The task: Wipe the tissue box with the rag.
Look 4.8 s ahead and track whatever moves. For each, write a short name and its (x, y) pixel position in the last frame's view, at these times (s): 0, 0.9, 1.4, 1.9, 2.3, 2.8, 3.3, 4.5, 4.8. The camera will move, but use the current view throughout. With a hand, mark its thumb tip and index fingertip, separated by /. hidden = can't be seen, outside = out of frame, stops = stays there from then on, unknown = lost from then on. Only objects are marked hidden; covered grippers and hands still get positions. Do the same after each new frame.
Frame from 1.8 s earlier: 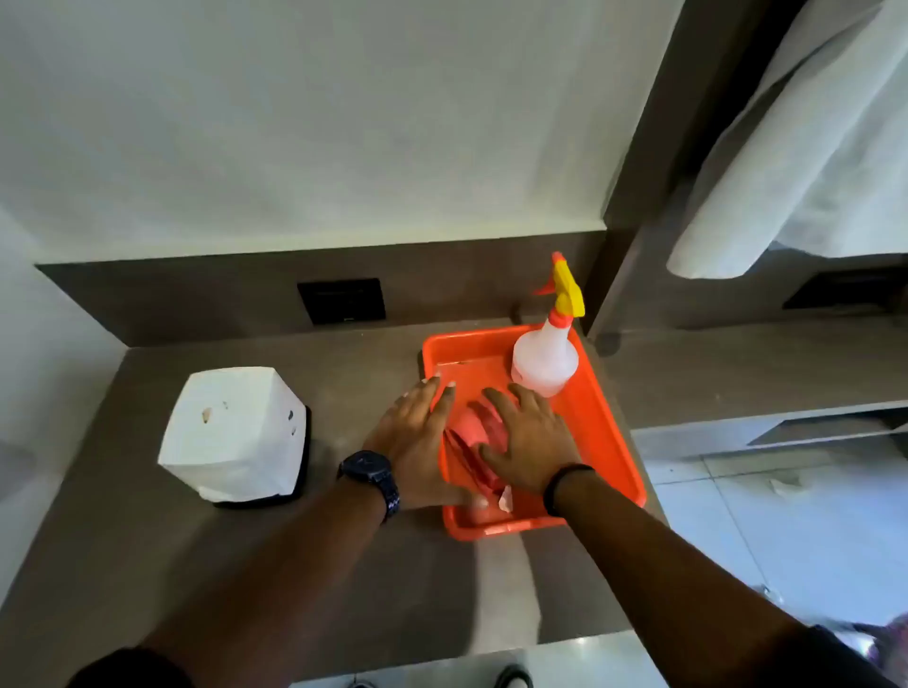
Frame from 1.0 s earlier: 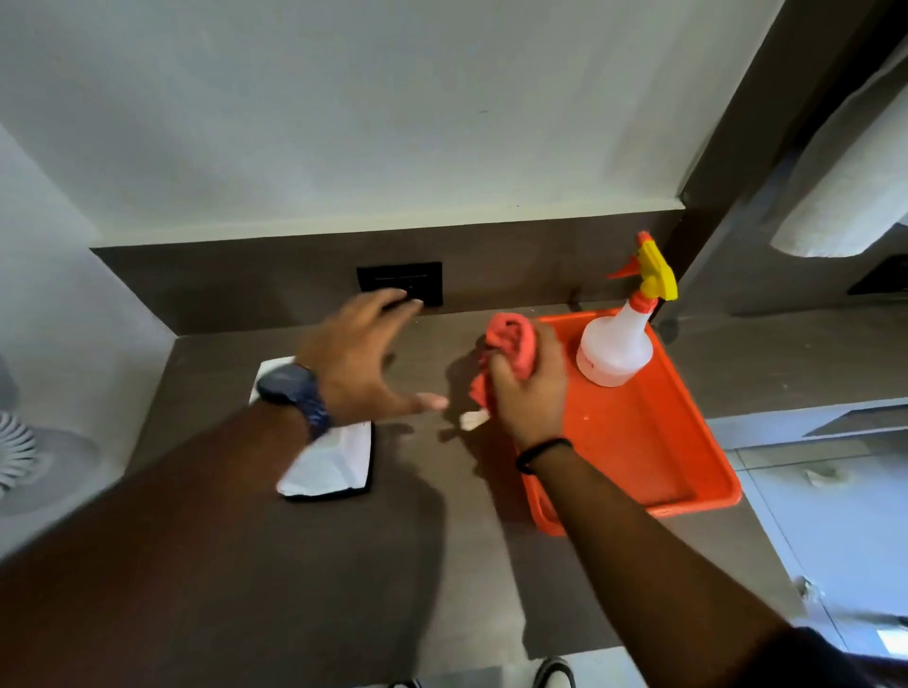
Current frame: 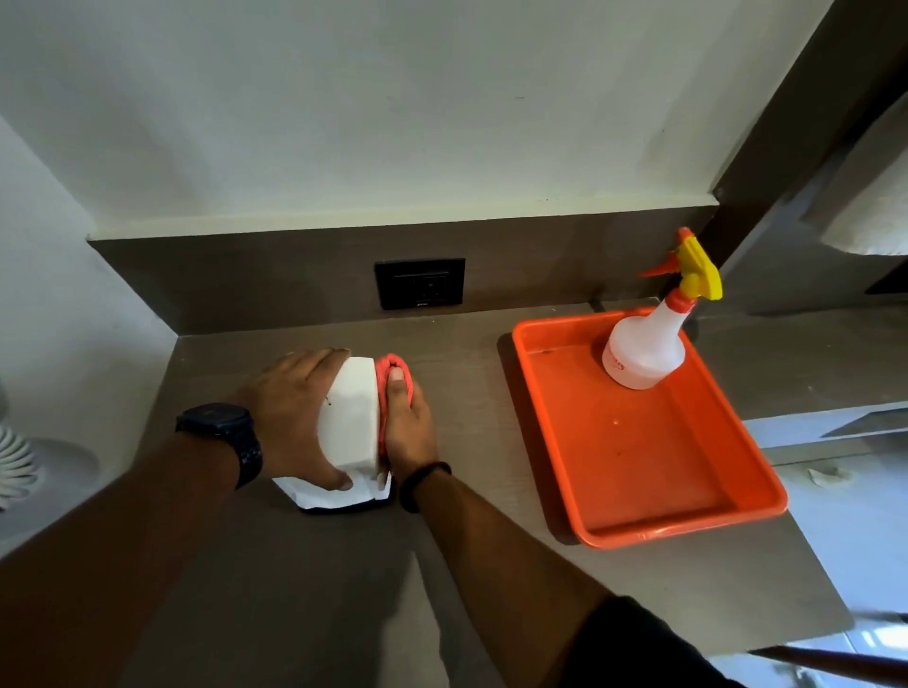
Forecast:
red-orange rag: (390, 394) (375, 402) (377, 412) (378, 421) (386, 436) (387, 425) (312, 386) (331, 362) (318, 393)
white tissue box with black base: (338, 433) (334, 439) (331, 436) (331, 439) (332, 437) (332, 439) (312, 442) (325, 433) (324, 437)
left hand: (351, 487)/(346, 352) (354, 486)/(350, 355) (358, 482)/(344, 352) (358, 481)/(350, 355) (354, 482)/(346, 348) (355, 484)/(345, 347) (319, 475)/(256, 320) (340, 468)/(267, 316) (340, 469)/(267, 324)
right hand: (390, 368)/(383, 364) (380, 378)/(370, 363) (384, 388)/(376, 378) (382, 397)/(377, 383) (392, 408)/(385, 403) (386, 392)/(379, 395) (293, 362)/(313, 339) (320, 365)/(330, 347) (308, 409)/(307, 389)

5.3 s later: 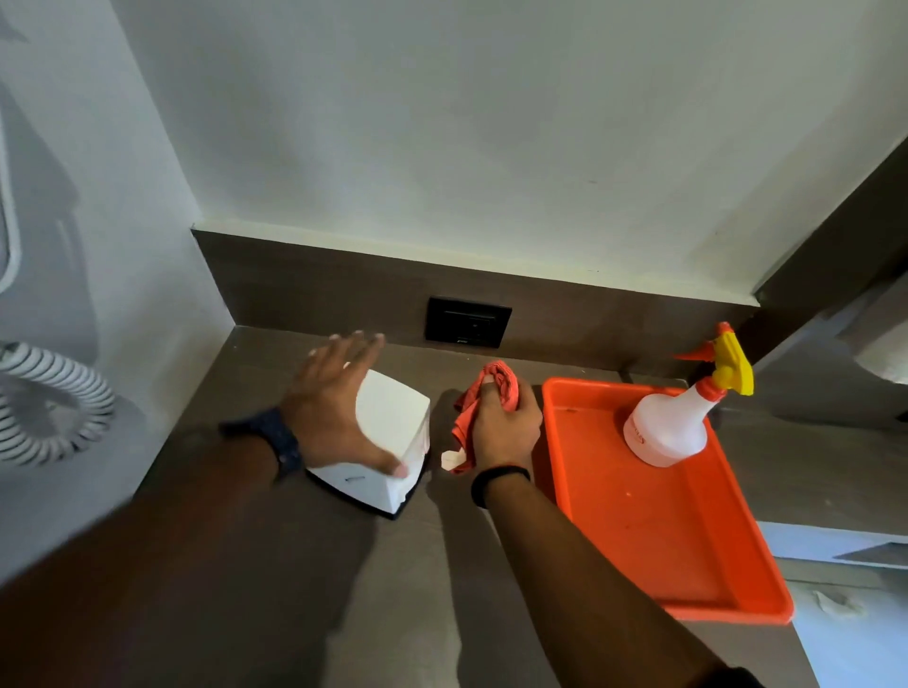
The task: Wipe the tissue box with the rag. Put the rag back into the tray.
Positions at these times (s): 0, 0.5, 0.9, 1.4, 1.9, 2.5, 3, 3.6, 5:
red-orange rag: (480, 406) (482, 431) (411, 408) (395, 433) (387, 453) (388, 443) (390, 437) (387, 434) (612, 498)
white tissue box with black base: (375, 443) (364, 438) (357, 440) (354, 436) (353, 438) (353, 439) (351, 441) (350, 442) (354, 433)
left hand: (405, 467)/(378, 335) (406, 460)/(333, 369) (352, 486)/(394, 360) (365, 486)/(387, 364) (365, 482)/(388, 360) (366, 483)/(387, 362) (365, 482)/(388, 361) (367, 482)/(388, 363) (608, 552)/(578, 435)
right hand: (490, 382)/(491, 372) (489, 409)/(492, 399) (408, 381)/(409, 375) (392, 413)/(410, 387) (386, 439)/(398, 412) (392, 421)/(400, 404) (396, 416)/(397, 404) (396, 406)/(396, 398) (607, 470)/(612, 471)

